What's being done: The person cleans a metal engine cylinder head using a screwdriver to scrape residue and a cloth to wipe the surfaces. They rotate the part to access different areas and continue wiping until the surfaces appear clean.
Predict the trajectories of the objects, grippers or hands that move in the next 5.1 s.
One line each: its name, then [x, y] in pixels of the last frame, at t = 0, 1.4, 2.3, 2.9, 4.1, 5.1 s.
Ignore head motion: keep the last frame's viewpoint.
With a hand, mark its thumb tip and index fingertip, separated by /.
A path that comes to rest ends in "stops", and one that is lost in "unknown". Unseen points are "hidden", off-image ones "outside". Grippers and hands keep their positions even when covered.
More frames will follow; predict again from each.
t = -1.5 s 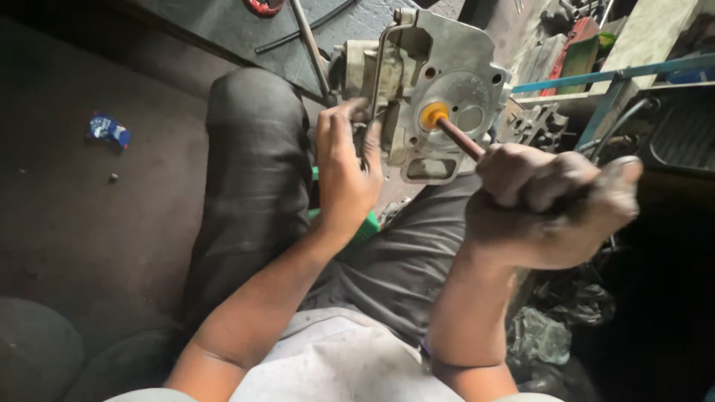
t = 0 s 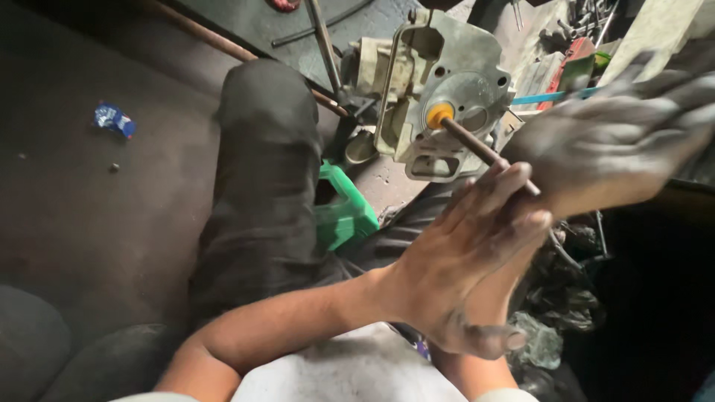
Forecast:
wooden valve lapping stick with orange suction cup: [483, 152] [490, 160] [484, 153] [507, 160] [505, 144] [464, 123]
larger metal engine valve: [432, 113] [439, 121] [445, 110] [458, 105] [456, 96] [444, 105]
left hand: [544, 336]/[568, 211] [599, 308]/[650, 190] [390, 120]/[362, 105] [389, 113]/[371, 113] [389, 115]/[372, 115] [613, 195]/[643, 47]
right hand: [644, 195]/[562, 173] [572, 192]/[562, 164] [505, 210]/[521, 194] [498, 178]/[538, 186] [514, 184]/[537, 178] [491, 145]/[509, 153]

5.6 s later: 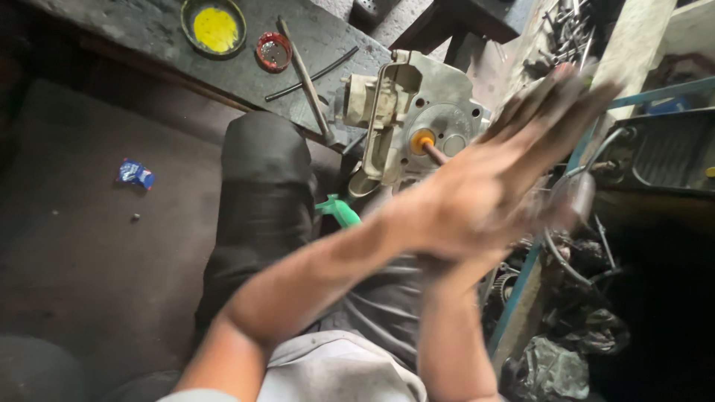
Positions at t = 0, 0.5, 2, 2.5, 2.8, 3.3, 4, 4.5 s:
wooden valve lapping stick with orange suction cup: [440, 157] [477, 194] [425, 230] [287, 150] [224, 63] [245, 36] stops
larger metal engine valve: [417, 138] [425, 145] [315, 220] [199, 188] [168, 204] [195, 203] [276, 99] hidden
left hand: [556, 210]/[573, 142] [377, 206]/[365, 185] [262, 236]/[265, 222] [160, 206]/[148, 195] [130, 220]/[113, 210] [166, 213]/[153, 198] [282, 85]/[278, 70] [341, 110]/[319, 77]
right hand: [502, 162]/[507, 162] [478, 218]/[498, 192] [362, 223]/[349, 220] [269, 191]/[277, 193] [217, 106]/[217, 113] [261, 142]/[254, 145] [474, 162]/[464, 156] [468, 112]/[432, 110]

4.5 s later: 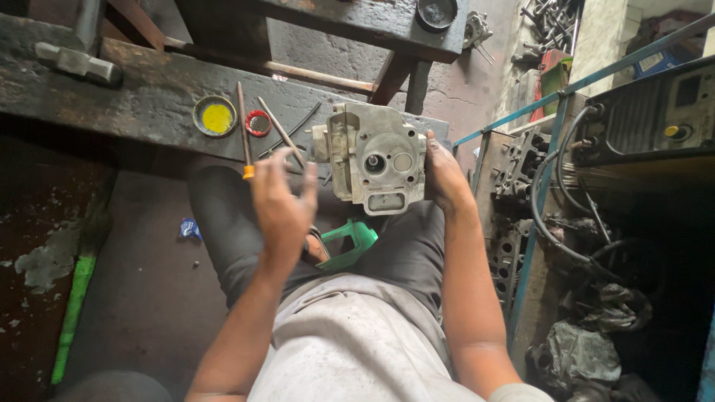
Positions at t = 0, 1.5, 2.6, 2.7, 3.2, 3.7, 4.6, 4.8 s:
smaller metal engine valve: [402, 162] hidden [327, 220] [316, 230] [243, 187] [254, 147] stops
dark gray wiping cloth: hidden [438, 157] [429, 170] [429, 170] [429, 170] [429, 170] [446, 197] [410, 228]
left hand: [313, 167]/[290, 149] [415, 183]/[408, 157] [325, 235]/[298, 199] [326, 243]/[300, 207] [251, 185]/[196, 155] [253, 142]/[218, 111] [387, 246]/[378, 219] [415, 263]/[397, 210]
right hand: [432, 134]/[407, 137] [451, 159]/[443, 152] [352, 233]/[349, 219] [333, 241]/[325, 227] [363, 227]/[360, 205] [442, 208]/[445, 197] [476, 190]/[466, 207] [440, 210]/[433, 234]

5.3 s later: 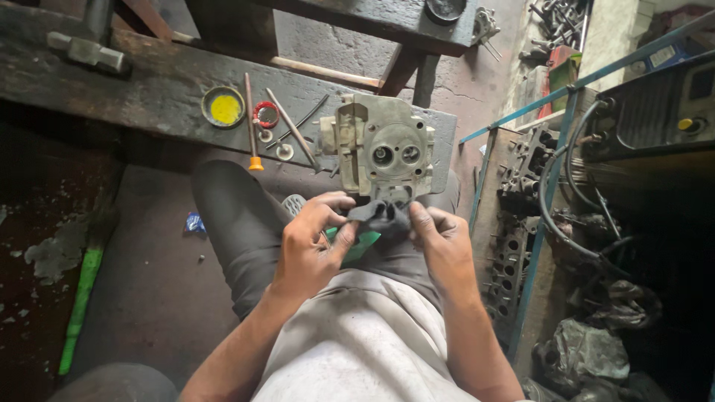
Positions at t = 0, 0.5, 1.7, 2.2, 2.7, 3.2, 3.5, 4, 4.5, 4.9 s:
larger metal engine valve: [284, 151] [284, 151] [342, 194] [401, 187] [333, 204] [339, 205] [355, 236] [344, 224] [365, 235] [359, 242]
dark gray wiping cloth: [380, 217] [362, 248] [356, 223] [389, 225] [365, 231] [375, 228] [367, 222] [366, 224] [355, 271] [380, 219]
left hand: [349, 228]/[341, 222] [354, 235]/[359, 219] [313, 177]/[320, 178] [316, 230]/[320, 241] [349, 220]/[351, 222] [362, 237]/[366, 226] [349, 193]/[349, 200] [314, 151]/[307, 167] [344, 210]/[354, 205] [340, 223]/[337, 206]
right hand: [415, 208]/[412, 234] [362, 256]/[355, 234] [377, 234]/[366, 211] [414, 229]/[414, 222] [373, 252]/[361, 249] [380, 252]/[375, 253] [380, 255]/[371, 245] [371, 254]/[366, 245] [373, 254]/[359, 227] [399, 234]/[387, 217]

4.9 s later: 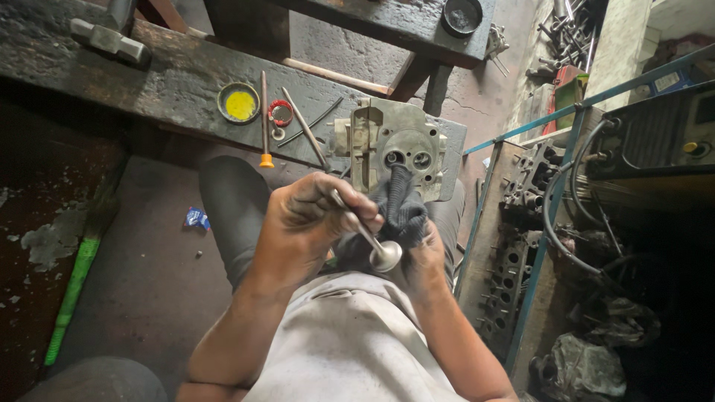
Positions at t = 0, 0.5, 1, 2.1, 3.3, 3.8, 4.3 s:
larger metal engine valve: [372, 239] [381, 233] [384, 245] [320, 191] [305, 151] stops
smaller metal engine valve: [277, 133] [277, 133] [277, 133] [277, 133] [281, 140] [368, 177] [361, 216]
dark gray wiping cloth: [393, 218] [400, 232] [373, 275] [393, 250] [413, 238] [382, 228] [382, 227]
left hand: [358, 218]/[356, 201] [370, 209]/[367, 200] [371, 224]/[385, 207] [317, 187]/[306, 177] [264, 131]/[261, 123] [360, 224]/[369, 213] [339, 232]/[350, 231]
right hand: [409, 235]/[397, 218] [401, 257]/[385, 208] [397, 260]/[375, 223] [441, 244]/[401, 220] [449, 246]/[417, 219] [386, 241]/[383, 224] [397, 252]/[395, 236]

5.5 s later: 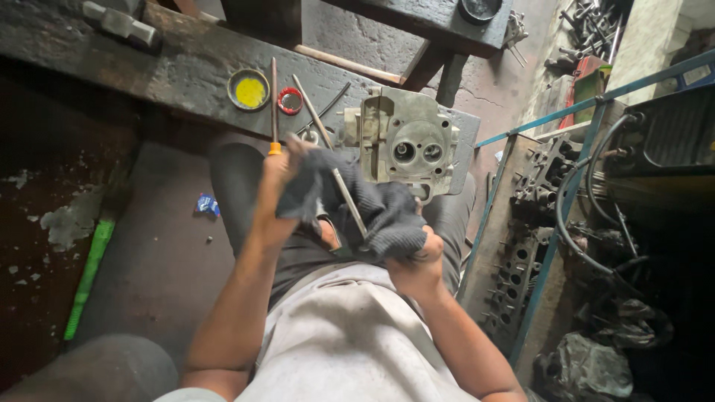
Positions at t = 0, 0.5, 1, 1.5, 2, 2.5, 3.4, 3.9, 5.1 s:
smaller metal engine valve: [352, 207] [346, 209] [382, 232] [382, 224] [379, 238] [381, 247] [298, 178] [292, 141] [290, 132]
dark gray wiping cloth: [363, 207] [363, 214] [375, 253] [397, 231] [395, 241] [371, 283] [368, 257] [401, 248] [432, 211]
left hand: [305, 152]/[322, 182] [314, 141]/[309, 151] [367, 205]/[370, 202] [359, 203]/[369, 186] [386, 241]/[351, 220] [359, 231]/[380, 212] [295, 172]/[294, 161] [286, 131]/[280, 118] [403, 196]/[392, 166]
right hand: [384, 249]/[377, 245] [382, 251]/[374, 240] [389, 250]/[375, 219] [410, 258]/[399, 212] [404, 266]/[387, 215] [392, 272]/[386, 241] [398, 245]/[371, 223] [428, 243]/[410, 220] [478, 225]/[468, 199]

